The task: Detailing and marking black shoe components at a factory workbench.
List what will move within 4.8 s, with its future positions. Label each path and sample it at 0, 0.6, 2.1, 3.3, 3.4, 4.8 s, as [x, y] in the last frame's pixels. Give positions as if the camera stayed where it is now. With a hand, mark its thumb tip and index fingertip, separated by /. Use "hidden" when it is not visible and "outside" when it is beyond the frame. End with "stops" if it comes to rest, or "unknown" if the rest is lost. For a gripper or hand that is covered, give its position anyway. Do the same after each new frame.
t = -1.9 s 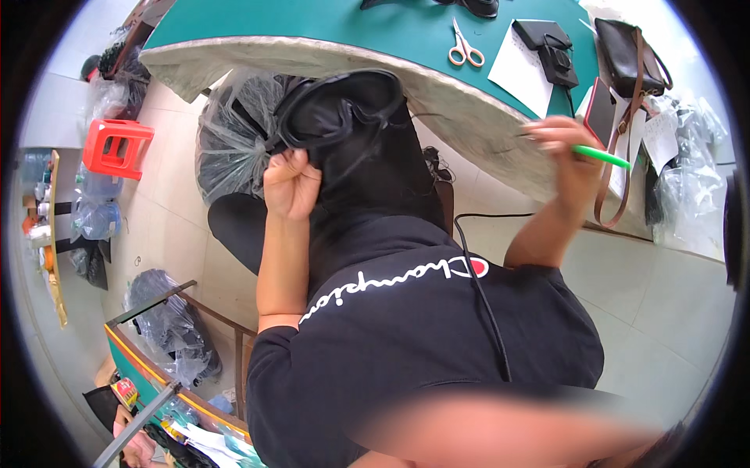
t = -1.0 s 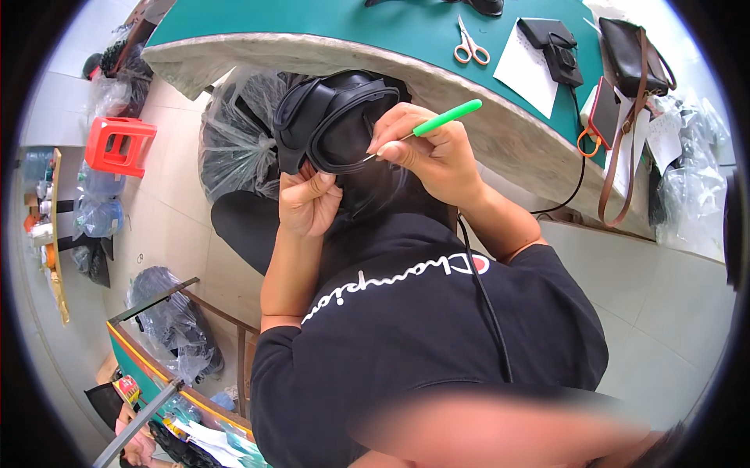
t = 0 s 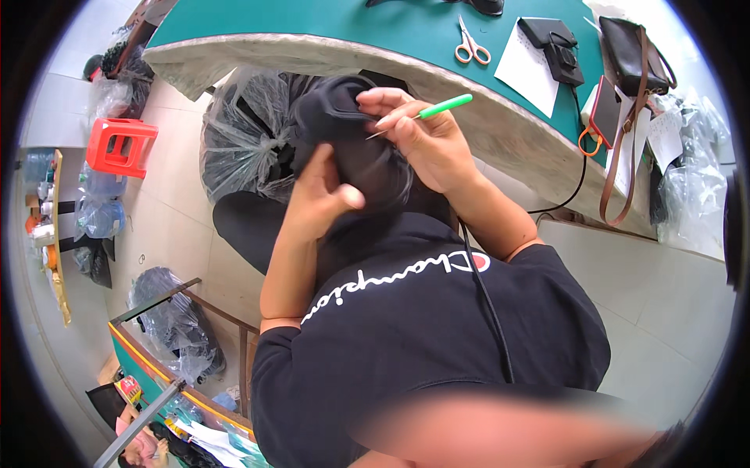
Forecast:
black rubber mask-shaped piece: [346, 131] [345, 151] [369, 131] [369, 163] [369, 163] [362, 127]
green-handled pick tool: [429, 112] [437, 158] [500, 104] [424, 111] [424, 111] [445, 132]
left hand: [355, 173]/[336, 129] [341, 194]/[323, 129] [353, 167]/[380, 129] [349, 148]/[356, 129] [349, 148]/[356, 129] [353, 165]/[345, 133]
right hand: [398, 126]/[377, 129] [394, 146]/[398, 129] [467, 79]/[447, 69] [380, 131]/[382, 129] [380, 131]/[382, 129] [400, 149]/[398, 142]

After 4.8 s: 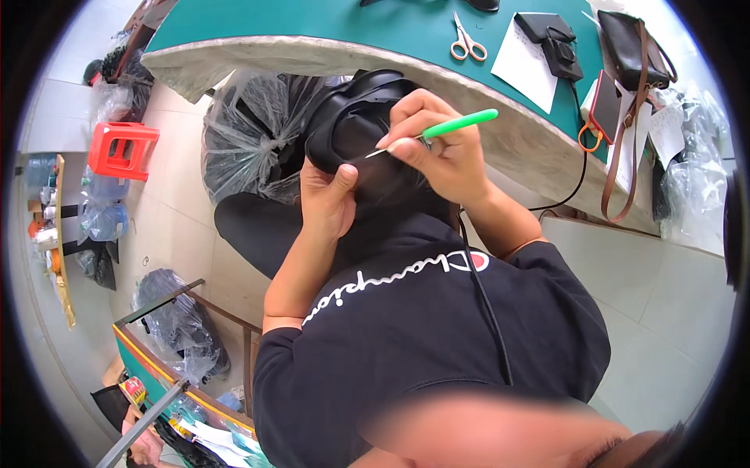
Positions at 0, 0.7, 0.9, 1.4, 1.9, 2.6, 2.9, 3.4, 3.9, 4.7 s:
black rubber mask-shaped piece: [357, 126] [337, 127] [352, 138] [341, 132] [339, 149] [350, 139] [341, 125] [335, 125] [346, 136] [330, 128]
green-handled pick tool: [439, 130] [424, 159] [452, 158] [633, 107] [629, 147] [423, 103] [421, 105] [417, 118] [500, 103] [404, 164]
thin black rubber strip: hidden hidden hidden [505, 65] [639, 294] hidden hidden hidden hidden hidden
left hand: [348, 164]/[341, 133] [361, 172]/[343, 141] [362, 171]/[347, 134] [264, 186]/[266, 116] [283, 127]/[287, 87] [288, 131]/[315, 96] [335, 160]/[305, 96] [353, 165]/[293, 99] [355, 170]/[300, 97] [354, 163]/[294, 104]
right hand: [394, 148]/[393, 141] [373, 164]/[374, 149] [400, 124]/[399, 114] [618, 67]/[611, 60] [633, 224]/[624, 219] [411, 108]/[396, 121] [396, 117]/[385, 127] [371, 144]/[370, 141] [446, 63]/[448, 59] [371, 159]/[371, 148]

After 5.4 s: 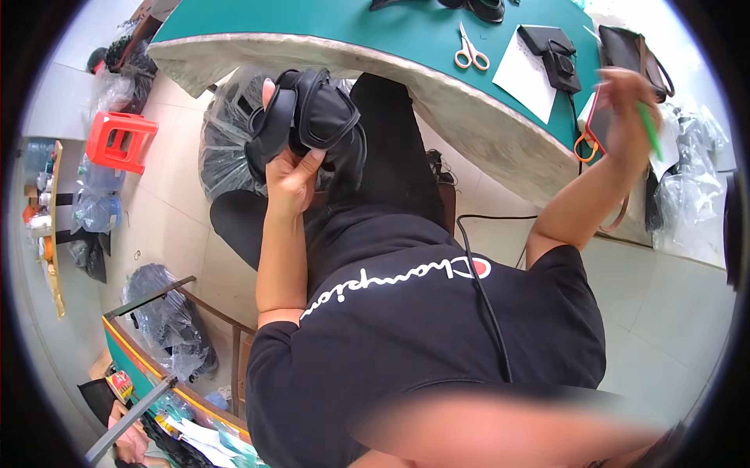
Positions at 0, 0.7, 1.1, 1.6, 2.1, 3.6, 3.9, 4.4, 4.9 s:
black rubber mask-shaped piece: [311, 123] [323, 129] [359, 142] [331, 128] [325, 127] [338, 134] [341, 128] [345, 132] [324, 114]
green-handled pick tool: [648, 126] [392, 164] [432, 133] [434, 167] [422, 138] [483, 115] [429, 154] [449, 136] [648, 184]
left hand: [325, 145]/[270, 91] [347, 164]/[329, 120] [363, 171]/[321, 106] [337, 157]/[294, 101] [341, 158]/[291, 109] [352, 154]/[289, 110] [356, 159]/[285, 110] [353, 158]/[288, 103] [284, 146]/[262, 94]
right hand: [621, 85]/[611, 79] [360, 153]/[364, 144] [402, 100]/[400, 104] [374, 163]/[368, 152] [368, 155]/[375, 150] [435, 83]/[432, 81] [386, 132]/[388, 124] [409, 104]/[414, 100] [659, 147]/[653, 145]

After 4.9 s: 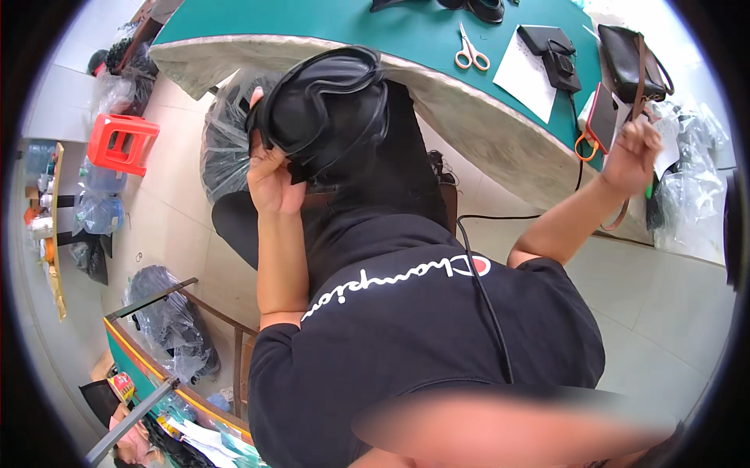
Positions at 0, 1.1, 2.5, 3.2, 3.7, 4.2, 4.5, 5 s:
black rubber mask-shaped piece: [326, 115] [395, 178] [369, 139] [363, 152] [358, 142] [342, 143] [336, 147] [337, 147]
green-handled pick tool: [649, 185] [445, 154] [461, 143] [452, 175] [505, 140] [455, 138] [448, 111] [440, 121]
left hand: [286, 146]/[264, 94] [349, 157]/[383, 147] [368, 188]/[358, 138] [313, 175]/[359, 145] [371, 174]/[343, 126] [363, 172]/[332, 136] [360, 169]/[329, 142] [359, 163]/[330, 139]
right hand: [661, 148]/[655, 146] [413, 127]/[420, 124] [406, 127]/[408, 136] [399, 179]/[422, 165] [529, 118]/[457, 100] [410, 139]/[403, 132] [411, 123]/[399, 124] [396, 136]/[391, 136]

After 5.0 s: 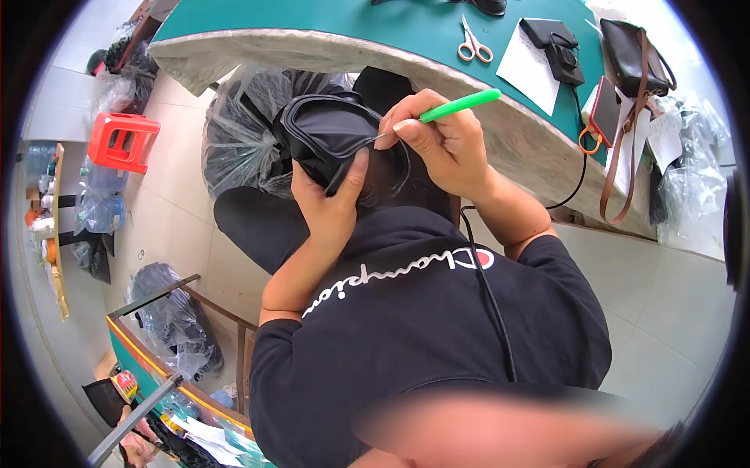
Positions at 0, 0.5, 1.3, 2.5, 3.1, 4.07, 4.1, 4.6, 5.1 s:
black rubber mask-shaped piece: [340, 138] [349, 143] [377, 192] [378, 213] stops
green-handled pick tool: [444, 111] [496, 77] [457, 64] [444, 153] [449, 153] [442, 169] stops
small pink-handled scissors: [472, 43] [472, 43] [442, 52] [412, 131] [414, 133] [403, 154] [403, 154] [406, 143] [403, 149]
left hand: [362, 155]/[332, 131] [355, 149]/[322, 126] [344, 149]/[365, 149] [338, 150]/[379, 151] [341, 149]/[378, 152] [351, 157]/[383, 162] [351, 156]/[383, 161] [346, 155]/[379, 158] [352, 157]/[382, 162]
right hand: [400, 125]/[395, 126] [455, 68]/[446, 62] [462, 72]/[455, 56] [432, 130]/[397, 108] [438, 130]/[404, 105] [426, 145]/[393, 128] [427, 144]/[394, 126] [436, 136]/[400, 117] [434, 139]/[397, 119]

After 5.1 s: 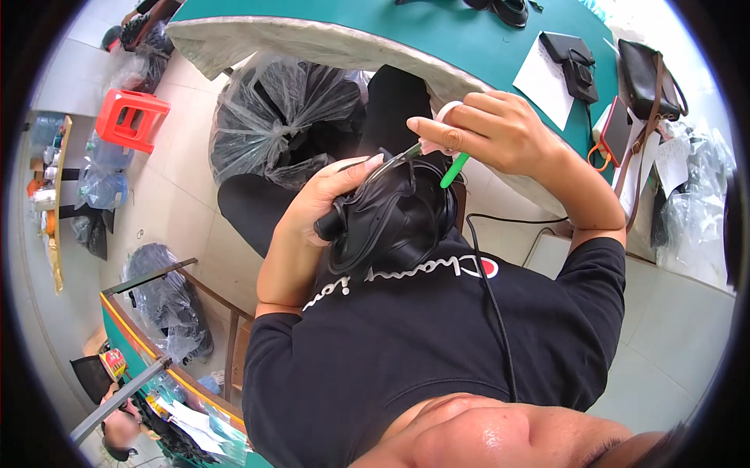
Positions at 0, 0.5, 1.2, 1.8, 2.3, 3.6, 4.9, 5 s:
black rubber mask-shaped piece: [387, 215] [383, 218] [383, 218] [382, 202] [380, 155] [321, 114] [372, 146] [372, 148]
green-handled pick tool: [456, 167] [452, 173] [448, 178] [448, 152] [477, 46] [513, 226] [465, 154] [465, 151]
small pink-handled scissors: [417, 150] [413, 156] [410, 160] [418, 138] [463, 53] [471, 55] stops
left hand: [366, 153]/[395, 160] [366, 157]/[394, 164] [364, 156]/[396, 159] [352, 142]/[380, 146] [379, 164]/[372, 140] [276, 128]/[289, 106] [392, 175]/[381, 149] [392, 174]/[382, 150]
right hand: [448, 142]/[414, 119] [437, 148]/[409, 125] [434, 151]/[405, 129] [452, 118]/[421, 92] [474, 65]/[476, 54] [507, 239]/[505, 225] [420, 168]/[418, 153] [419, 169]/[418, 153]

